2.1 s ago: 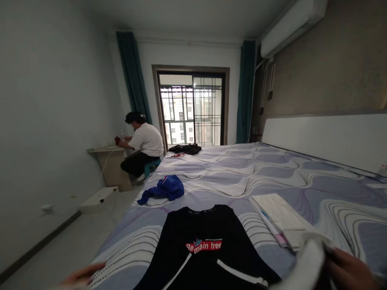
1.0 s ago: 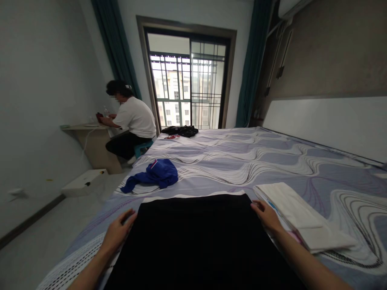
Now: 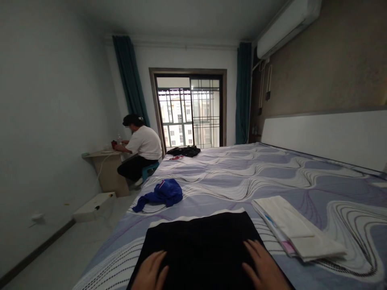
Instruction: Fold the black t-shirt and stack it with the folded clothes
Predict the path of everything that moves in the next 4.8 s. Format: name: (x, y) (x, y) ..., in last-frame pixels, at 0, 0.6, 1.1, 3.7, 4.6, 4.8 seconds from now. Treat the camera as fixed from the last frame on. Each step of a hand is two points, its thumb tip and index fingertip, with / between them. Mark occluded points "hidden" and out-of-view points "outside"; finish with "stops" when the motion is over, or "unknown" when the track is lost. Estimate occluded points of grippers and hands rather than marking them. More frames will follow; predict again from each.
black t-shirt with white trim: (203, 252) (201, 256) (205, 263) hidden (202, 270) (201, 255)
left hand: (175, 266)/(177, 247) (166, 220)/(164, 213) (153, 218)/(152, 222) unknown
right hand: (244, 269)/(243, 248) (225, 212)/(227, 205) (245, 208)/(246, 204) unknown

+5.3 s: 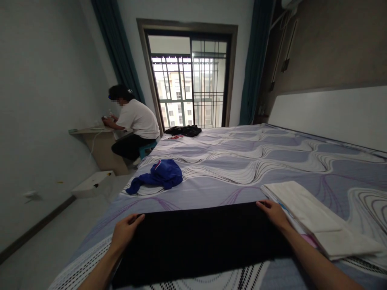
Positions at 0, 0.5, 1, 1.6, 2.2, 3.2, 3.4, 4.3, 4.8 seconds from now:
black t-shirt with white trim: (203, 242) (202, 238) (202, 238) (202, 238) (202, 238) (202, 238) (206, 236) (232, 231) (210, 249)
left hand: (146, 215)/(144, 218) (193, 226)/(194, 212) (156, 229)/(156, 215) (148, 237)/(146, 221) (103, 279)/(111, 255) (106, 278)/(113, 254) (108, 277)/(114, 252) (194, 239)/(192, 245) (180, 248)/(171, 244)
right hand: (257, 202)/(256, 204) (210, 226)/(211, 211) (248, 218)/(249, 207) (246, 217)/(247, 206) (199, 236)/(209, 219) (130, 276)/(135, 247) (147, 249)/(149, 224) (272, 234)/(269, 228) (241, 246)/(240, 240)

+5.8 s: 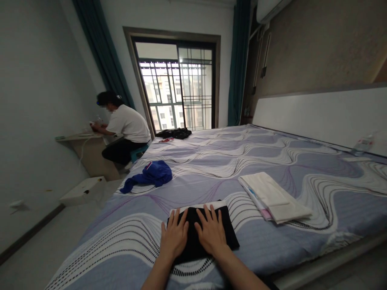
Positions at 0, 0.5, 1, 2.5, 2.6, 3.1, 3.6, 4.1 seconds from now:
black t-shirt with white trim: (201, 231) (201, 231) (203, 233) (279, 207) (286, 201) (270, 193) (265, 193) (271, 194)
left hand: (184, 225)/(185, 211) (171, 219)/(172, 208) (169, 233)/(163, 222) unknown
right hand: (194, 224)/(196, 210) (192, 214)/(194, 201) (180, 221)/(182, 207) (289, 183)/(288, 183) (292, 171)/(292, 172) (266, 181)/(265, 181) (250, 183)/(250, 175) (259, 183)/(259, 177)

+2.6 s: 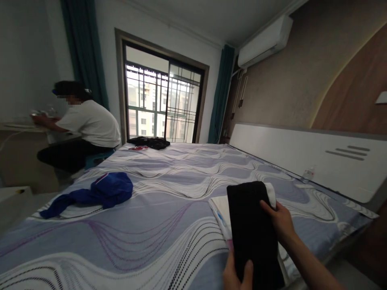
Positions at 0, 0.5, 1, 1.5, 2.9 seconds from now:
black t-shirt with white trim: (254, 233) (240, 221) (235, 220) (241, 223) (241, 223)
left hand: (250, 261)/(241, 246) (241, 233)/(240, 233) (243, 237)/(244, 244) (244, 253)/(239, 230) (120, 233)/(114, 220)
right hand: (260, 200)/(260, 200) (237, 205)/(236, 205) (222, 207)/(222, 198) (231, 208)/(232, 200) (144, 271)/(152, 245)

